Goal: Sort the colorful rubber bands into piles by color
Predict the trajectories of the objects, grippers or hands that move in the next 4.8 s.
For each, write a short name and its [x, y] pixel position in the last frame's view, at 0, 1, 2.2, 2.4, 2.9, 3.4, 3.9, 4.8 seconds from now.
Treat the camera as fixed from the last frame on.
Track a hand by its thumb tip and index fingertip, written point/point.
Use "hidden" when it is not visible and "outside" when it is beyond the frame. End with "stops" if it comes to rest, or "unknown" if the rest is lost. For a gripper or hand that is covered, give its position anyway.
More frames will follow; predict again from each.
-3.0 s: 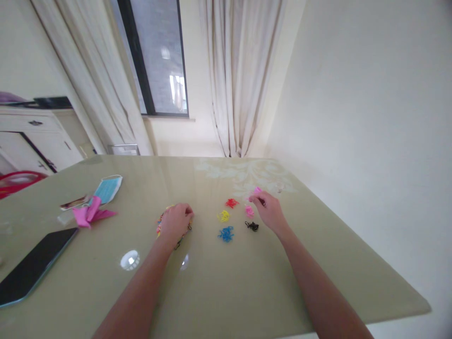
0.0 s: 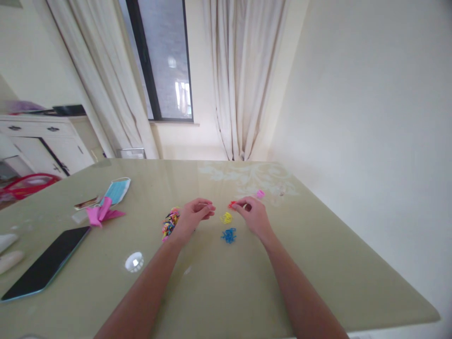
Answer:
pink rubber band: [231, 205] [236, 199] [252, 201] [251, 202] [253, 205] [251, 210] hidden hidden
left hand: [214, 205]/[212, 204] [200, 207]/[200, 207] unknown
right hand: [234, 204]/[235, 206] [238, 199]/[236, 202] [253, 199]/[251, 202] [253, 200]/[251, 202] [255, 205]/[253, 207] [256, 211]/[254, 215] [257, 211]/[256, 215] [223, 216]/[223, 219]

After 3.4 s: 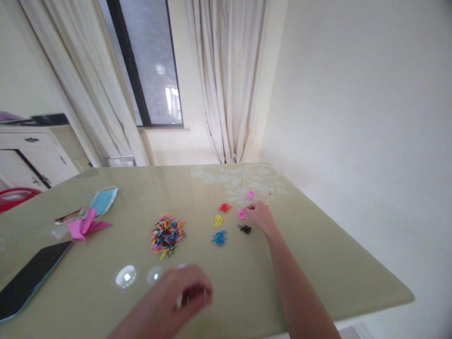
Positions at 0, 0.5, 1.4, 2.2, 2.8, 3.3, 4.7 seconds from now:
pink rubber band: hidden hidden [193, 211] [219, 207] [229, 199] [245, 213] hidden
yellow rubber band: hidden hidden [194, 227] [194, 227] [200, 220] [204, 214] [224, 206]
left hand: [205, 266]/[207, 271] [182, 223]/[183, 227] [193, 211]/[194, 211] [197, 222]/[199, 219] [192, 222]/[195, 224] [205, 215]/[205, 214] [178, 219]/[178, 221]
right hand: [247, 212]/[246, 216] [248, 212]/[248, 216] [215, 220]/[214, 222] [222, 207]/[219, 209] [235, 199]/[232, 202] [245, 211]/[246, 215] [227, 206]/[228, 208]

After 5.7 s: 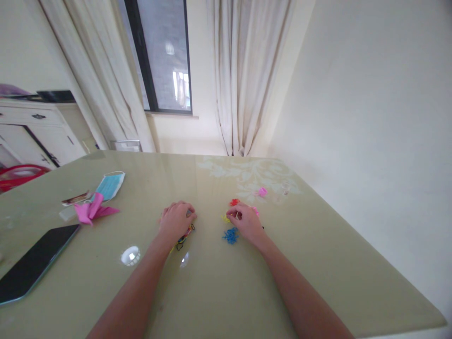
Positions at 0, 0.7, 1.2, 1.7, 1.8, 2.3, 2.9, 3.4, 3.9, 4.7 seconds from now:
red rubber band: hidden [209, 203] [219, 213] [236, 201] [238, 199] [237, 201] hidden hidden hidden hidden
yellow rubber band: hidden hidden hidden hidden hidden hidden [202, 203] [221, 203] [231, 201] hidden
black rubber band: hidden hidden hidden hidden hidden hidden hidden hidden [201, 221] [214, 209]
left hand: [192, 213]/[193, 214] [209, 201]/[209, 199] [221, 209]/[219, 210] [195, 215]/[195, 215] [194, 216]/[195, 218] [197, 209]/[200, 211] [203, 202]/[203, 201] [211, 206]/[211, 204] [198, 219]/[198, 223] [212, 211]/[211, 214]
right hand: [230, 216]/[227, 216] [223, 214]/[222, 213] [222, 214]/[222, 214] [239, 200]/[236, 202] [241, 199]/[238, 201] [239, 199]/[237, 203] [223, 210]/[221, 211] [226, 206]/[223, 209] [236, 201]/[231, 206] [226, 212]/[228, 215]

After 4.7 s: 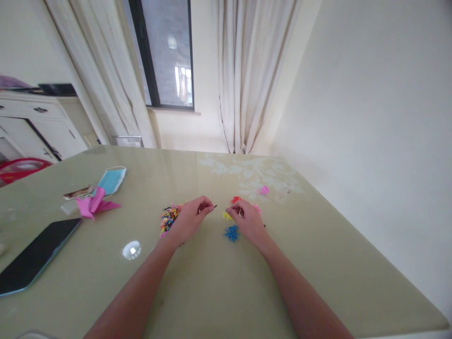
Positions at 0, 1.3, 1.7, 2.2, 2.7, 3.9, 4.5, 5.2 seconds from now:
black rubber band: [215, 206] [251, 196] [262, 222] hidden hidden hidden hidden hidden
yellow rubber band: hidden hidden hidden [220, 207] [243, 201] hidden hidden hidden
black rubber band: hidden hidden hidden hidden hidden [220, 210] [231, 206] [255, 215]
left hand: [213, 207]/[212, 211] [200, 205]/[203, 206] [207, 200]/[208, 200] [220, 208]/[219, 207] [201, 211]/[201, 211] [220, 210]/[219, 211] [207, 207]/[205, 210] [195, 207]/[195, 211]
right hand: [227, 209]/[229, 212] [256, 198]/[254, 200] [267, 221]/[264, 222] [222, 208]/[221, 207] [243, 202]/[242, 202] [222, 212]/[222, 211] [234, 206]/[233, 207] [256, 213]/[255, 216]

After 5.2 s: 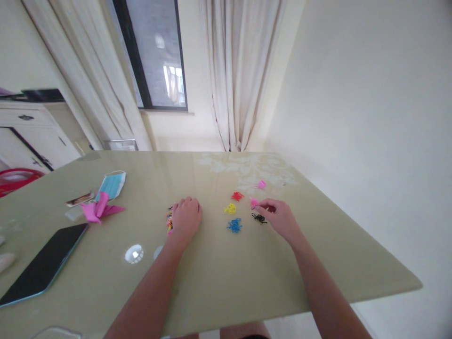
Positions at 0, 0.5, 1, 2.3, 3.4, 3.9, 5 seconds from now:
black rubber band: [254, 208] [265, 217] hidden hidden hidden hidden hidden
yellow rubber band: hidden hidden [205, 209] [234, 197] hidden hidden hidden
yellow rubber band: hidden hidden hidden hidden [226, 207] [234, 199] hidden
left hand: [197, 205]/[197, 209] [205, 202]/[208, 200] [202, 202]/[205, 200] [203, 208]/[204, 210] [225, 206]/[224, 207] [193, 211]/[194, 213] [198, 204]/[201, 203]
right hand: [256, 206]/[255, 209] [267, 216]/[267, 217] [223, 206]/[221, 205] [238, 195]/[238, 200] [228, 205]/[227, 209] [238, 197]/[237, 201] [225, 210]/[225, 211]

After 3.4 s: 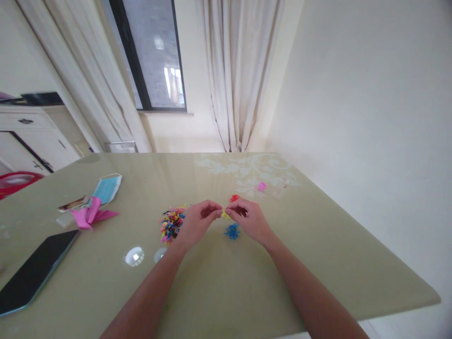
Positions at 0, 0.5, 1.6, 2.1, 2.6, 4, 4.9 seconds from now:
yellow rubber band: [224, 211] [232, 203] hidden hidden hidden hidden hidden
blue rubber band: hidden hidden hidden [219, 209] [225, 203] hidden hidden
red rubber band: hidden hidden hidden hidden hidden [220, 210] [241, 191]
left hand: [223, 210]/[222, 211] [190, 215]/[191, 217] [195, 207]/[199, 206] [216, 209]/[217, 210] [206, 209]/[206, 209] [219, 212]/[218, 211] [192, 221]/[193, 224]
right hand: [226, 210]/[226, 214] [236, 201]/[235, 205] [224, 214]/[223, 215] [221, 210]/[221, 211] [229, 205]/[229, 207] [223, 212]/[222, 212] [246, 191]/[243, 194]

